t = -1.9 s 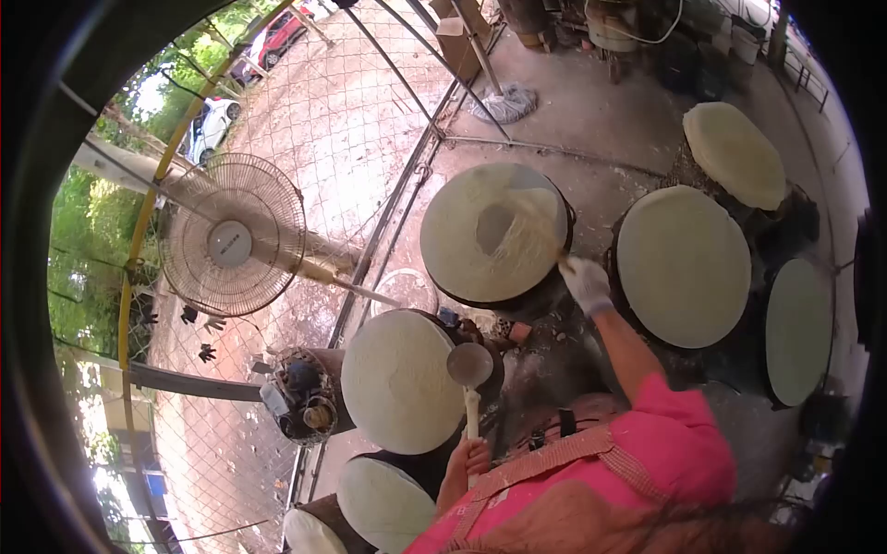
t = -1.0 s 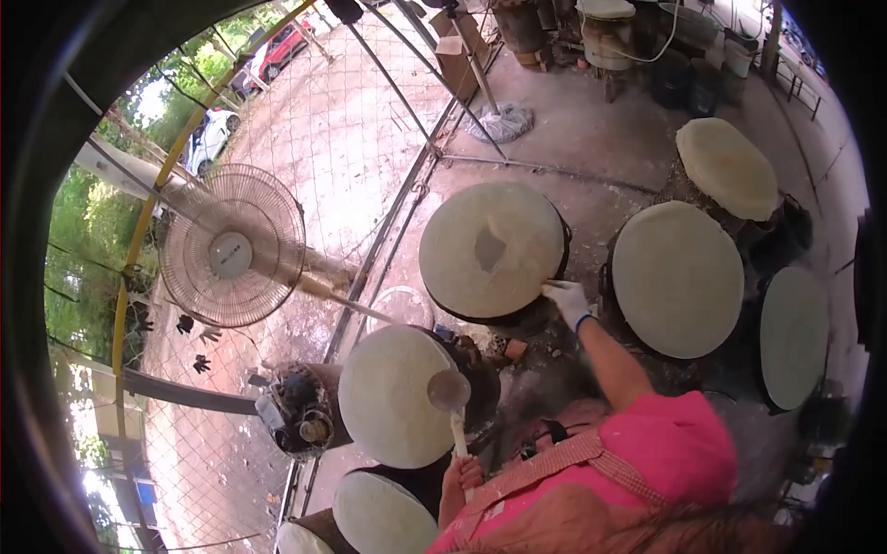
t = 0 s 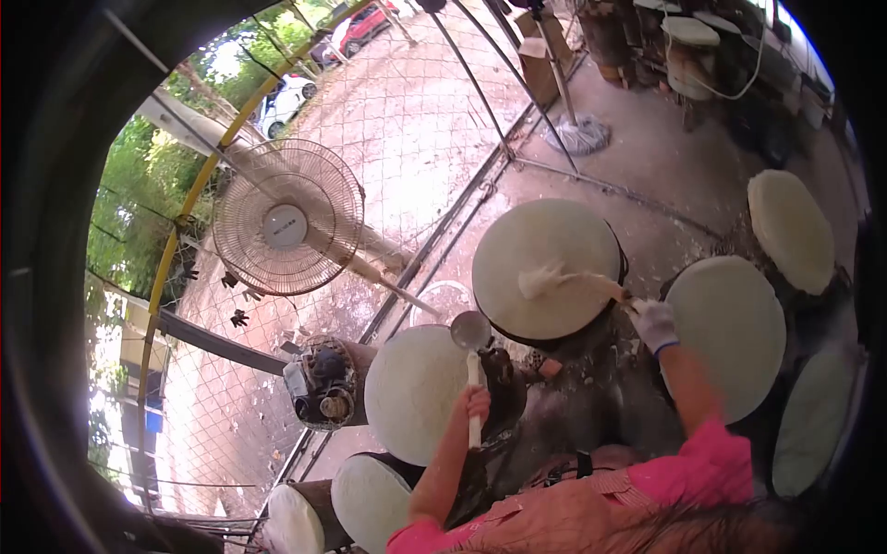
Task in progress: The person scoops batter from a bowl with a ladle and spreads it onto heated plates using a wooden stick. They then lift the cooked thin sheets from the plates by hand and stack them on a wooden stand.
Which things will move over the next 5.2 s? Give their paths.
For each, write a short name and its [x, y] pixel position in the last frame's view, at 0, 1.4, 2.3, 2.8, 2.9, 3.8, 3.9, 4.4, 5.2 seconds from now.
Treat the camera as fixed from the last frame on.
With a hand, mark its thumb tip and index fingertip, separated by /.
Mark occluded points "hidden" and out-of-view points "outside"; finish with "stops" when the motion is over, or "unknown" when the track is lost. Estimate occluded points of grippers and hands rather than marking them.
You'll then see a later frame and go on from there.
metal ladle with pale handle: [474, 366] [564, 470] [517, 523] outside outside outside outside outside outside
long flat wooden spreading stick: [593, 285] [717, 413] [722, 380] [518, 469] [483, 494] outside [433, 551] outside [212, 496]
thin round cooked sheet: [371, 501] [371, 501] [371, 501] [371, 501] [371, 501] [371, 501] [378, 506] [364, 530] [257, 538]
left hand: [477, 385]/[470, 396] [555, 482]/[547, 499] [526, 524]/[525, 536] outside outside outside outside outside outside
right hand: [625, 315]/[627, 310] [719, 457]/[724, 450] [698, 419]/[699, 411] [583, 484]/[584, 471] [546, 496]/[549, 486] [429, 515]/[410, 518] [418, 512]/[402, 517] [333, 533]/[331, 531] [241, 510]/[245, 509]

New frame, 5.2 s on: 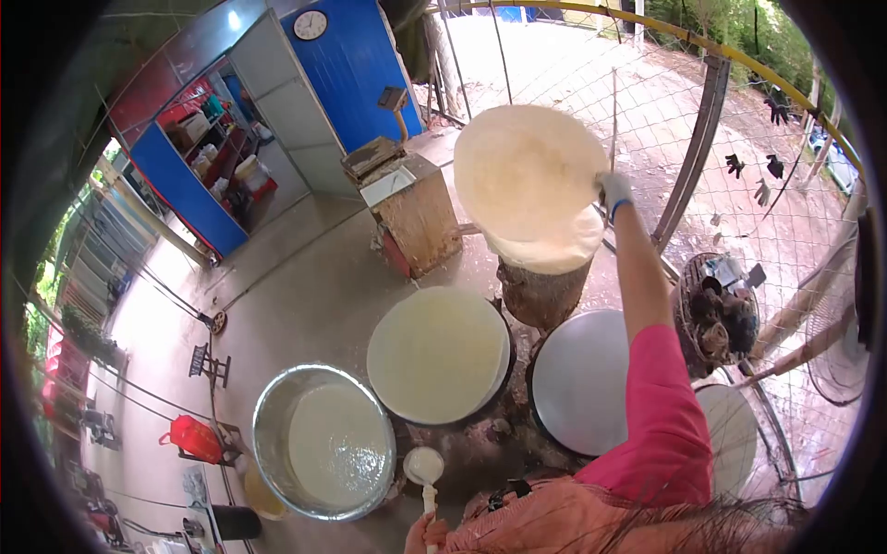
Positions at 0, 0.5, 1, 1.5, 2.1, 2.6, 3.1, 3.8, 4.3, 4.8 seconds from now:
metal ladle with pale handle: [428, 496] [424, 493] [338, 487] [322, 497] [138, 459] [254, 461] [542, 476] [603, 354] [516, 397] [511, 396]
long flat wooden spreading stick: [613, 132] [597, 225] [401, 369] [362, 481] [211, 405] [337, 461] [620, 514] [644, 410] [660, 394] [598, 380]
thin round cooked sheet: [529, 173] [544, 224] stops
left hand: [432, 505]/[429, 516] [427, 504]/[429, 514] [347, 511]/[357, 505] [323, 494]/[325, 502] [158, 482]/[161, 481] [268, 489]/[265, 508] [529, 477]/[515, 491] [590, 380]/[598, 351] [500, 429]/[507, 399] [498, 426]/[500, 408]
right hand: [597, 175]/[598, 183] [581, 249]/[585, 257] [453, 378]/[459, 375] [390, 487]/[403, 477] [285, 451]/[288, 434] [409, 527]/[417, 515] outside [641, 458]/[645, 451] [637, 430]/[639, 424] [612, 434]/[613, 427]

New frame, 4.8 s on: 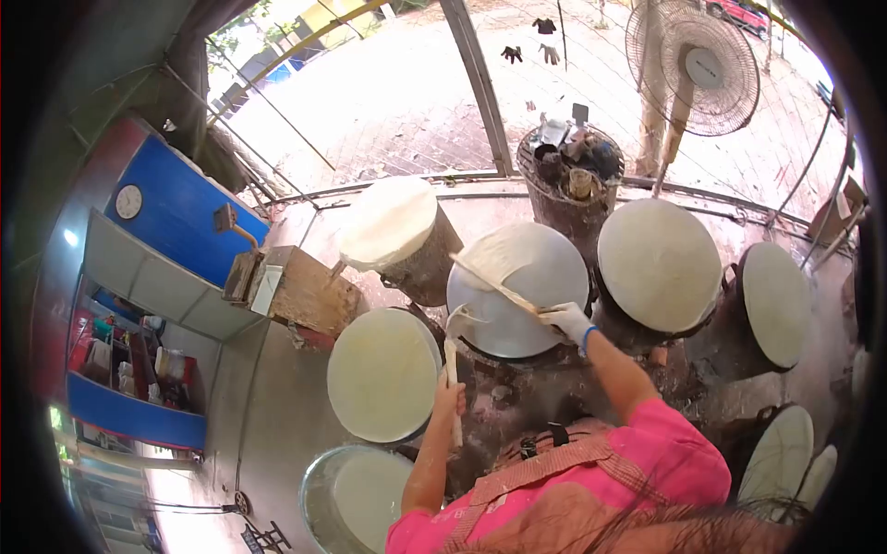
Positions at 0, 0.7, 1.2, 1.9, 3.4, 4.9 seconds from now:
metal ladle with pale handle: [450, 356] [484, 405] [485, 423] [482, 439] [454, 502] [496, 462]
long flat wooden spreading stick: [502, 289] [515, 286] [518, 286] [513, 302] [563, 350] [537, 290]
left hand: [461, 386]/[452, 372] [489, 432]/[487, 447] [495, 453]/[500, 447] [496, 468]/[496, 452] [464, 535]/[462, 546] [495, 492]/[488, 506]
right hand: [551, 315]/[549, 310] [572, 291]/[567, 291] [568, 266]/[567, 271] [571, 274]/[565, 277] [581, 384]/[583, 378] [572, 316]/[570, 313]

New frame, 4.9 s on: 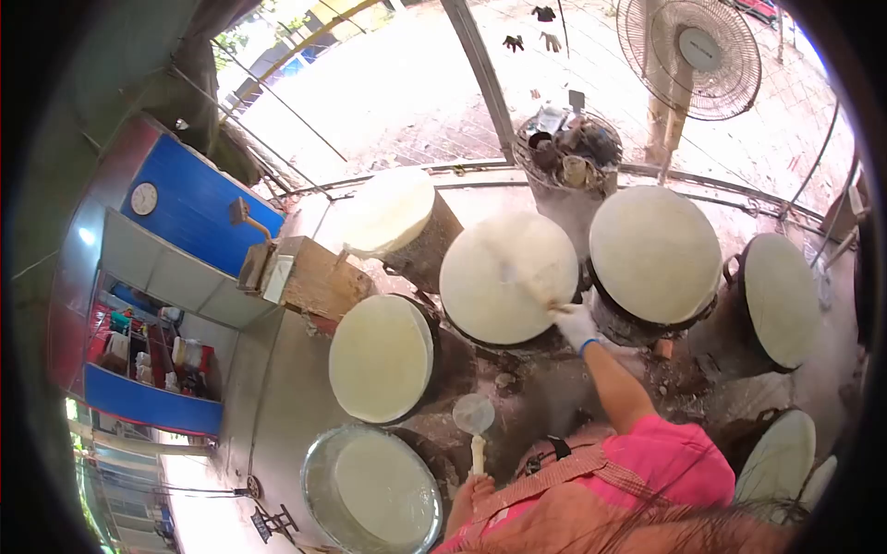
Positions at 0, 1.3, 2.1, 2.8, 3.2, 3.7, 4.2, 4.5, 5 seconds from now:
metal ladle with pale handle: [477, 446] [467, 332] [470, 425] [424, 526] [407, 512] [403, 464] [396, 466] [380, 501] [415, 525]
long flat wooden spreading stick: [524, 277] [560, 294] [530, 367] [370, 434] [271, 352] [365, 129] [402, 147] [338, 290] [382, 493]
thin round cooked sheet: [380, 357] [380, 357] [380, 357] [380, 357] [345, 331] [351, 202] [386, 213] stops
left hand: [474, 476]/[466, 489] [485, 342]/[479, 346] [469, 439]/[469, 449] [435, 540]/[436, 551] [416, 528]/[418, 538] [409, 473]/[407, 475] [401, 474]/[398, 471] [399, 513]/[396, 507] [420, 522]/[422, 526]
right hand: [558, 304]/[558, 301] [595, 337]/[600, 327] [572, 426]/[582, 405] [394, 419]/[390, 405] [318, 328]/[325, 321] [384, 180]/[388, 182] [420, 186]/[432, 185] [369, 286]/[373, 283] [394, 475]/[394, 461]

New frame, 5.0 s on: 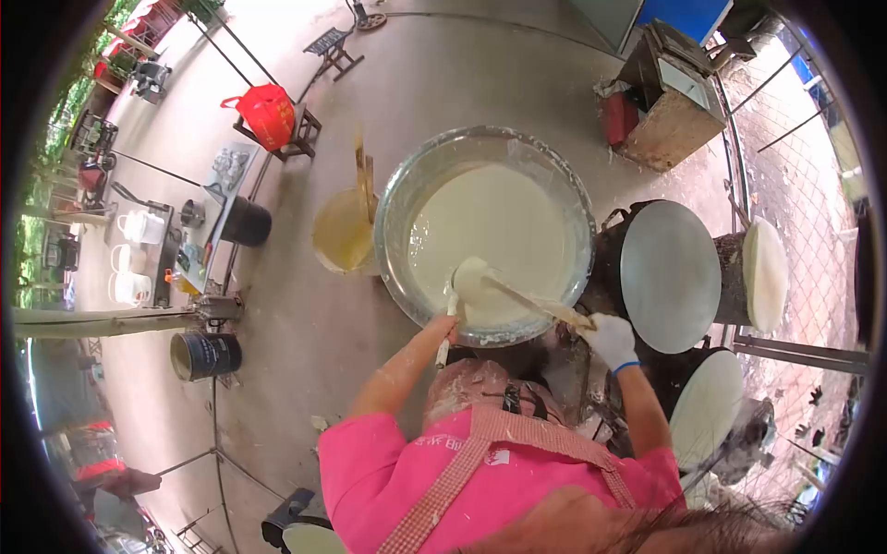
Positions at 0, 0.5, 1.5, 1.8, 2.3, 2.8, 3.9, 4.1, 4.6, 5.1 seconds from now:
metal ladle with pale handle: [453, 305] [461, 252] [580, 335] [699, 283] [695, 258] [612, 265] [587, 264] [589, 269] [543, 308] [525, 326]
long flat wooden spreading stick: [534, 301] [593, 253] [608, 384] [721, 375] [704, 321] [721, 323] [719, 284] [690, 295] [702, 269] [706, 253]
left hand: [461, 312]/[456, 316] [466, 303]/[447, 307] [582, 325]/[569, 334] [684, 302]/[671, 305] [679, 269]/[691, 249] [579, 292]/[595, 262] [547, 310]/[555, 276] [554, 318]/[561, 282] [540, 355]/[531, 318] [525, 372]/[514, 346]
right hand: [577, 336]/[591, 331] [628, 340]/[642, 325] [610, 443]/[614, 441] [680, 436]/[682, 432] [688, 359]/[689, 354] [692, 347]/[691, 344] [706, 336]/[701, 334] [696, 341]/[693, 337] [705, 319]/[701, 316] [711, 309]/[706, 301]

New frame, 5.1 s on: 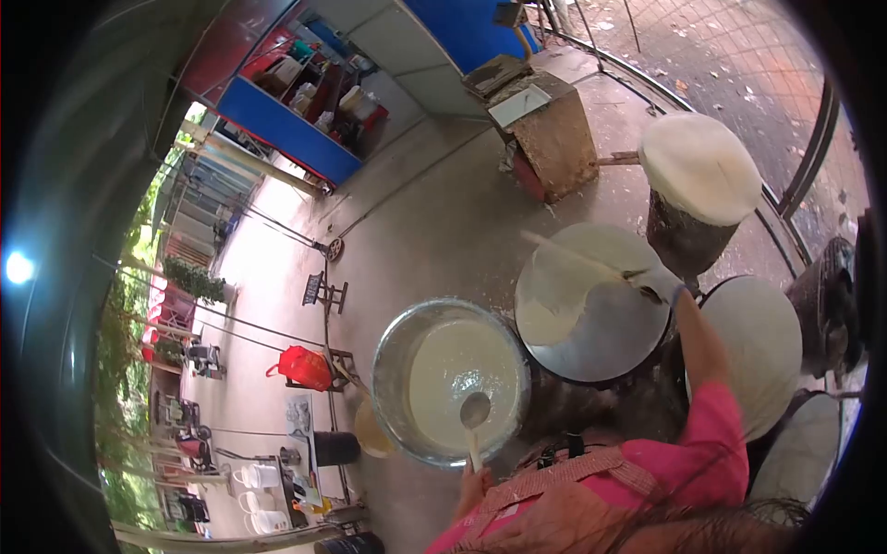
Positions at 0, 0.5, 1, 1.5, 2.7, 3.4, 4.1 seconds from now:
metal ladle with pale handle: [474, 438] [470, 453] [462, 461] [443, 458] [466, 469] [496, 463] [457, 453]
long flat wooden spreading stick: [582, 259] [559, 300] [574, 330] [571, 405] [583, 386] [656, 292] [618, 354]
left hand: [490, 470]/[478, 454] [488, 480]/[475, 466] [477, 488]/[471, 478] [446, 479]/[443, 480] [459, 493]/[448, 504] [489, 489]/[482, 498] [454, 469]/[445, 478]
right hand: [635, 294]/[629, 289] [630, 301]/[624, 297] [640, 311]/[635, 308] [584, 447]/[590, 439] [611, 418]/[618, 414] [663, 322]/[666, 315] [628, 398]/[631, 389]

